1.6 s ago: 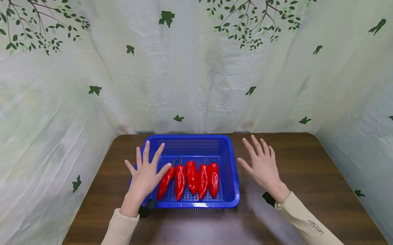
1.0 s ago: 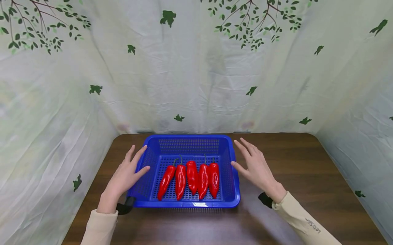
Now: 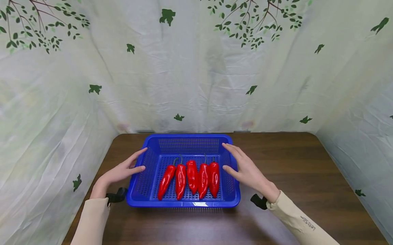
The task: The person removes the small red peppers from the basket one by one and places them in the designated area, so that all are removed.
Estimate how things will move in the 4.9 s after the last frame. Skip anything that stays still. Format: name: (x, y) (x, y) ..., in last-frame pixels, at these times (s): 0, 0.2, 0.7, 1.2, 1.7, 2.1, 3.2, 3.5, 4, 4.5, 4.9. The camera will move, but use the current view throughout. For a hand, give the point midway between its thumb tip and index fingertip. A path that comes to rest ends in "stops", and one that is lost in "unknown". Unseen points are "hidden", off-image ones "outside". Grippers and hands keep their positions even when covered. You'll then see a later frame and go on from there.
right hand: (217, 156) (216, 157) (211, 158) (206, 157) (204, 155) (203, 153) (204, 154) (202, 158) (200, 165) (200, 170) (200, 170)

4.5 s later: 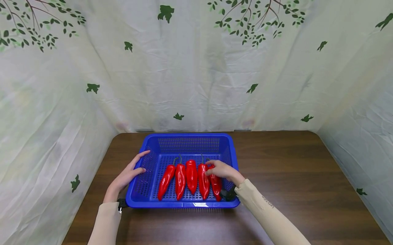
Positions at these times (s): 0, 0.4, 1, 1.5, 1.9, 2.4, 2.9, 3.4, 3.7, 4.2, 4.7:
red pepper: (216, 183) (214, 183) (210, 181) (208, 178) (209, 175) (210, 173) (212, 172) (216, 170) (218, 168) (224, 164) (230, 161)
right hand: (200, 170) (200, 170) (199, 168) (199, 163) (199, 161) (200, 159) (203, 158) (208, 155) (211, 154) (217, 149) (223, 147)

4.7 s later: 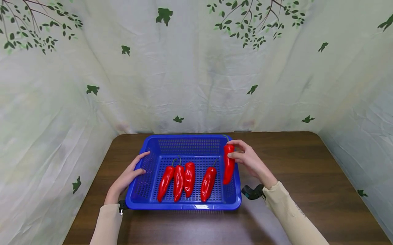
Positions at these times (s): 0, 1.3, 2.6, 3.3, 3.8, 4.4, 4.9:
red pepper: (229, 164) (245, 163) (252, 163) (255, 164) (255, 166) stops
right hand: (222, 149) (239, 147) (247, 148) (249, 149) (249, 151) (248, 153) (245, 153)

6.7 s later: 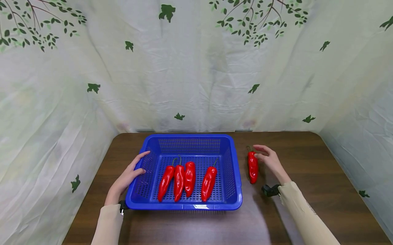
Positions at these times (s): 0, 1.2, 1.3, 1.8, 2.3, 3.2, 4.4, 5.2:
right hand: (249, 150) (235, 143) (234, 143) (224, 145) (217, 148) (207, 155) (201, 165) (197, 169)

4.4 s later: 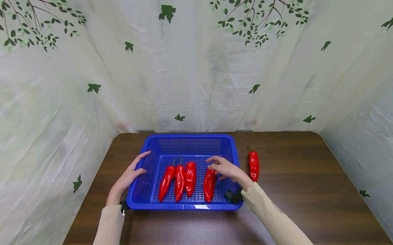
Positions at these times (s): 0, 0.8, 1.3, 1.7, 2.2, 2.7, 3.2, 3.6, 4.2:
red pepper: (209, 184) (208, 184) (209, 184) (208, 184) (205, 181) (205, 177) (207, 174) (209, 171) (214, 167)
right hand: (202, 165) (198, 169) (198, 171) (198, 171) (197, 168) (197, 164) (198, 161) (200, 158) (206, 154)

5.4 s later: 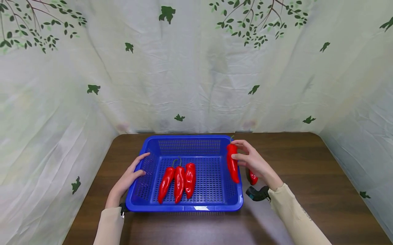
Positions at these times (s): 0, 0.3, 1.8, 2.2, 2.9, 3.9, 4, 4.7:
red pepper: (233, 163) (238, 163) (260, 163) (263, 163) (266, 167) stops
right hand: (226, 149) (232, 148) (254, 148) (257, 149) (261, 153) (257, 155) (257, 155) (261, 152)

